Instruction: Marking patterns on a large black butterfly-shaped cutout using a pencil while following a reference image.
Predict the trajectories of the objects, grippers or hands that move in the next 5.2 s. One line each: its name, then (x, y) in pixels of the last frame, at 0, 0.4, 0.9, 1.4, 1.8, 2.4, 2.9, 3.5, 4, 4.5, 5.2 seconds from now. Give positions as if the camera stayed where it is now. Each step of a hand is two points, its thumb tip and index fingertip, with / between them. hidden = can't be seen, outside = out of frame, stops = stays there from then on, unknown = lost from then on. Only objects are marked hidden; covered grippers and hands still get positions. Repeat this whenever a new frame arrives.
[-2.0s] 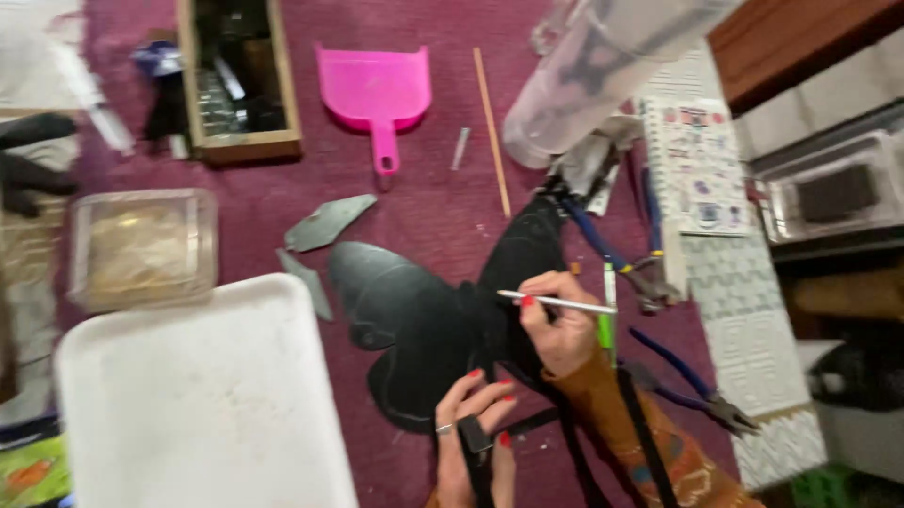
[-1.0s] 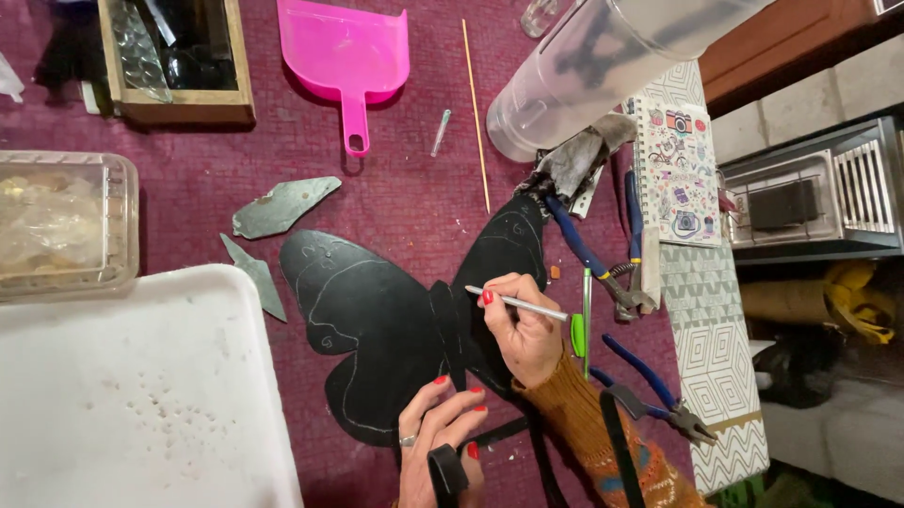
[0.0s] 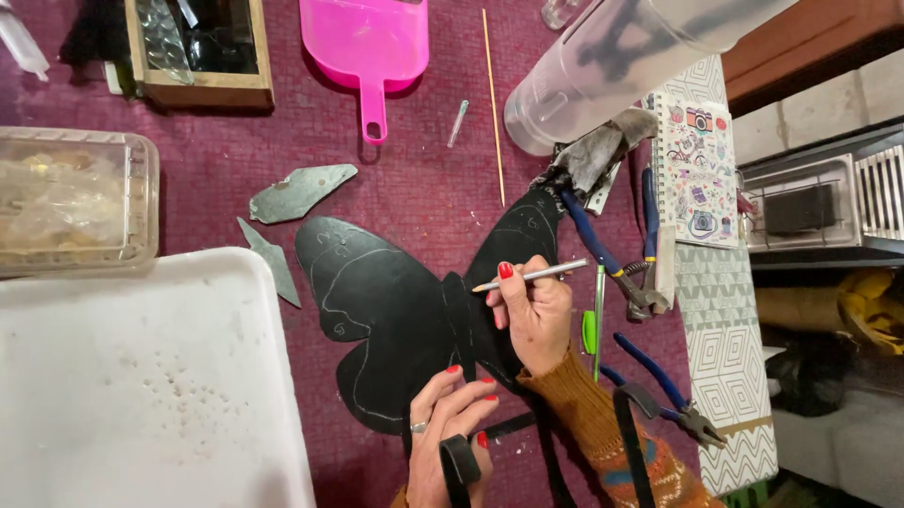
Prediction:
silver-white pencil: (530, 277) (532, 282) (535, 288) (521, 288) (556, 268) (572, 265) (514, 303) (547, 277) (563, 257) (558, 246) (546, 244)
right hand: (507, 268)/(508, 292) (506, 270)/(518, 294) (506, 283)/(503, 287) (490, 283)/(490, 286) (522, 264)/(524, 267) (537, 254)/(538, 261) (488, 296)/(487, 290) (517, 269)/(520, 269) (533, 251)/(534, 253) (530, 238)/(530, 240) (518, 237)/(517, 236)

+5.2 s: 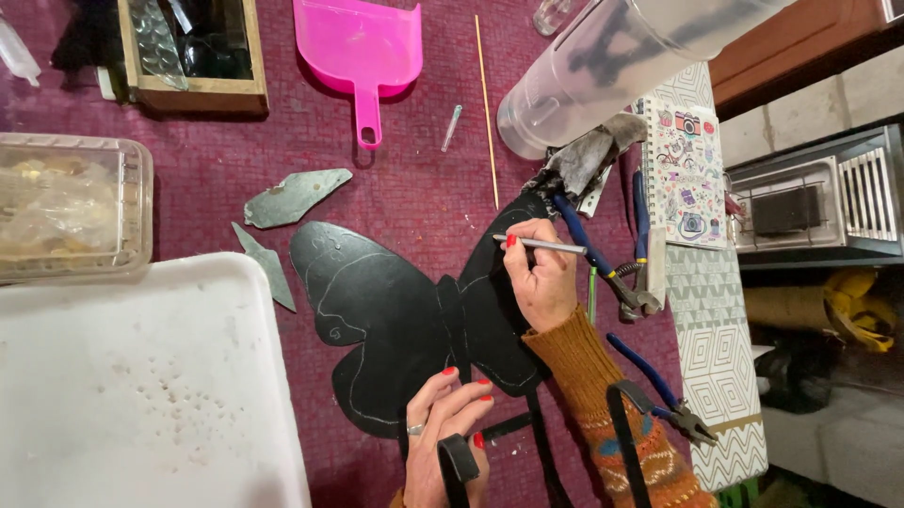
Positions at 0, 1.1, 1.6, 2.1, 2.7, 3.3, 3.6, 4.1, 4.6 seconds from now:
silver-white pencil: (540, 244) (536, 317) (509, 312) (509, 301) (588, 250) (559, 270) (554, 270) (571, 261) (582, 259)
left hand: (467, 421)/(486, 402) (473, 415)/(483, 392) (483, 406)/(490, 385) (483, 403)/(494, 380) (454, 418)/(451, 385) (465, 432)/(487, 411) (468, 427)/(490, 409) (465, 430)/(488, 409) (464, 435)/(489, 408)
right hand: (512, 238)/(511, 237) (503, 309)/(500, 301) (483, 313)/(490, 304) (489, 305)/(495, 297) (571, 242)/(560, 246) (538, 260)/(540, 269) (533, 261)/(534, 269) (549, 249)/(551, 259) (558, 248)/(562, 258)

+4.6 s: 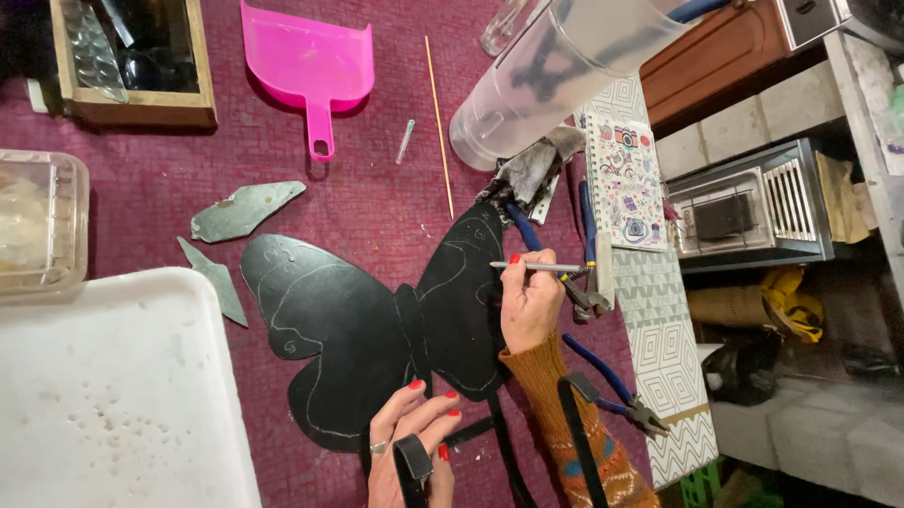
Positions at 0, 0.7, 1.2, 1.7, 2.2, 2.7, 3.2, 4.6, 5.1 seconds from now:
silver-white pencil: (538, 267) (518, 265) (518, 259) (536, 257) (520, 263) (521, 256) (533, 251) (518, 248) (482, 272)
right hand: (516, 257)/(519, 266) (499, 250)/(503, 269) (497, 246)/(498, 270) (521, 244)/(519, 267) (504, 250)/(504, 269) (503, 243)/(501, 265) (515, 239)/(513, 263) (498, 236)/(505, 250) (461, 262)/(466, 273)

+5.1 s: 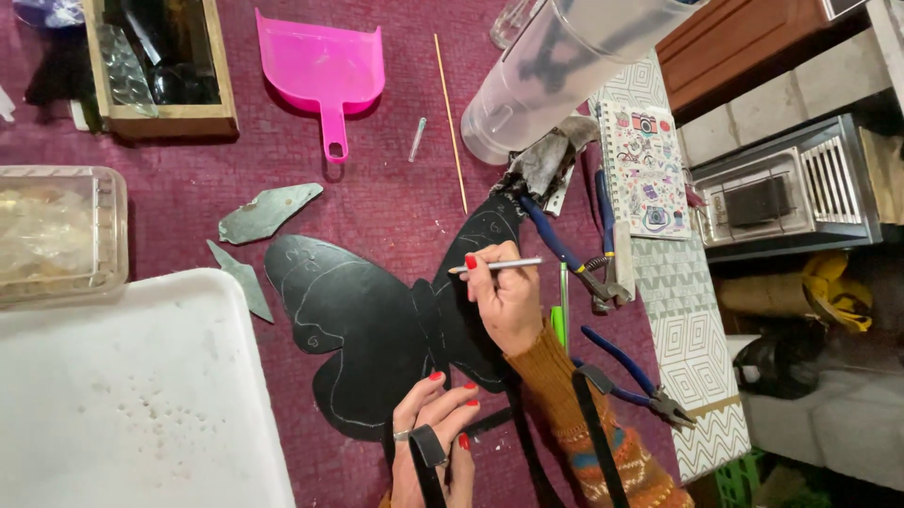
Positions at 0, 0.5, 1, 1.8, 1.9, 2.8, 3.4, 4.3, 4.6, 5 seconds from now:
silver-white pencil: (496, 265) (491, 263) (565, 248) (527, 278) (539, 280) (528, 283) (485, 300) (507, 280) (520, 272) (528, 266)
right hand: (475, 255)/(481, 266) (465, 258)/(473, 269) (539, 234)/(536, 245) (507, 266)/(511, 278) (516, 266)/(521, 279) (509, 271)/(516, 280) (462, 292)/(468, 299) (484, 269)/(491, 282) (498, 262)/(503, 276) (506, 254)/(510, 272)

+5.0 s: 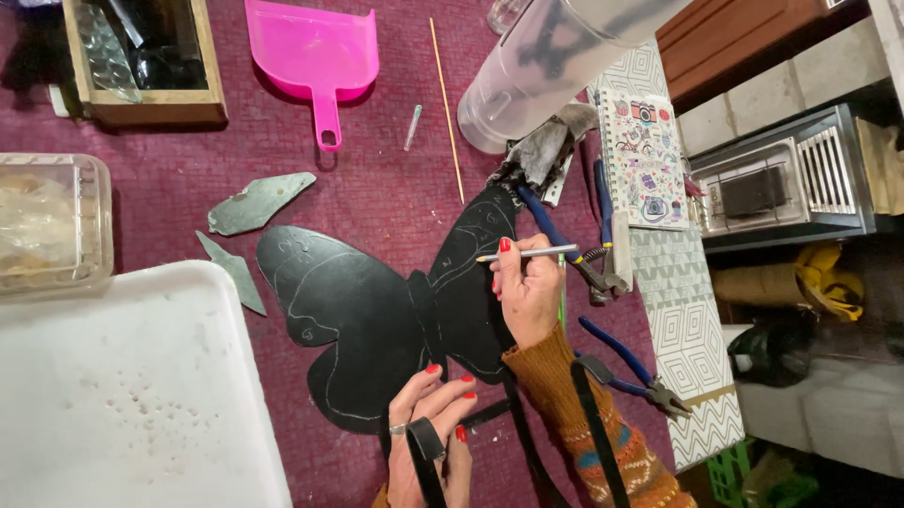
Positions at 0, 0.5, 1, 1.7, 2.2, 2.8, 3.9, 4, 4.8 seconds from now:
silver-white pencil: (527, 254) (542, 251) (558, 250) (574, 255) (508, 275) (512, 276) (551, 261) (540, 258) (508, 264)
right hand: (504, 242)/(508, 260) (521, 238)/(524, 257) (540, 237)/(539, 255) (551, 239)/(547, 252) (489, 262)/(490, 273) (490, 265)/(489, 273) (524, 257)/(526, 264) (509, 256)/(511, 261) (481, 257)/(488, 263)

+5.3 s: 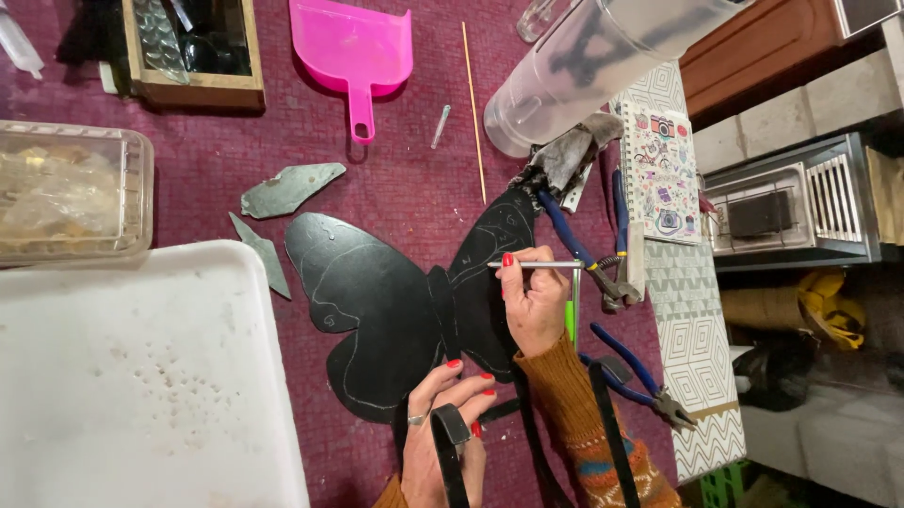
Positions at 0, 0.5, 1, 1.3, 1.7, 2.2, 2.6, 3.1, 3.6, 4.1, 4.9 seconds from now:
silver-white pencil: (535, 264) (614, 268) (562, 293) (554, 289) (543, 304) (502, 310) (517, 308) (543, 297) (549, 290) (563, 287) (502, 296)
right hand: (507, 255)/(512, 262) (592, 257)/(589, 258) (540, 282)/(541, 288) (535, 280)/(536, 281) (519, 294)/(520, 292) (481, 302)/(481, 295) (494, 300)/(494, 297) (521, 288)/(521, 294) (527, 283)/(527, 289) (540, 278)/(541, 289) (482, 278)/(486, 301)

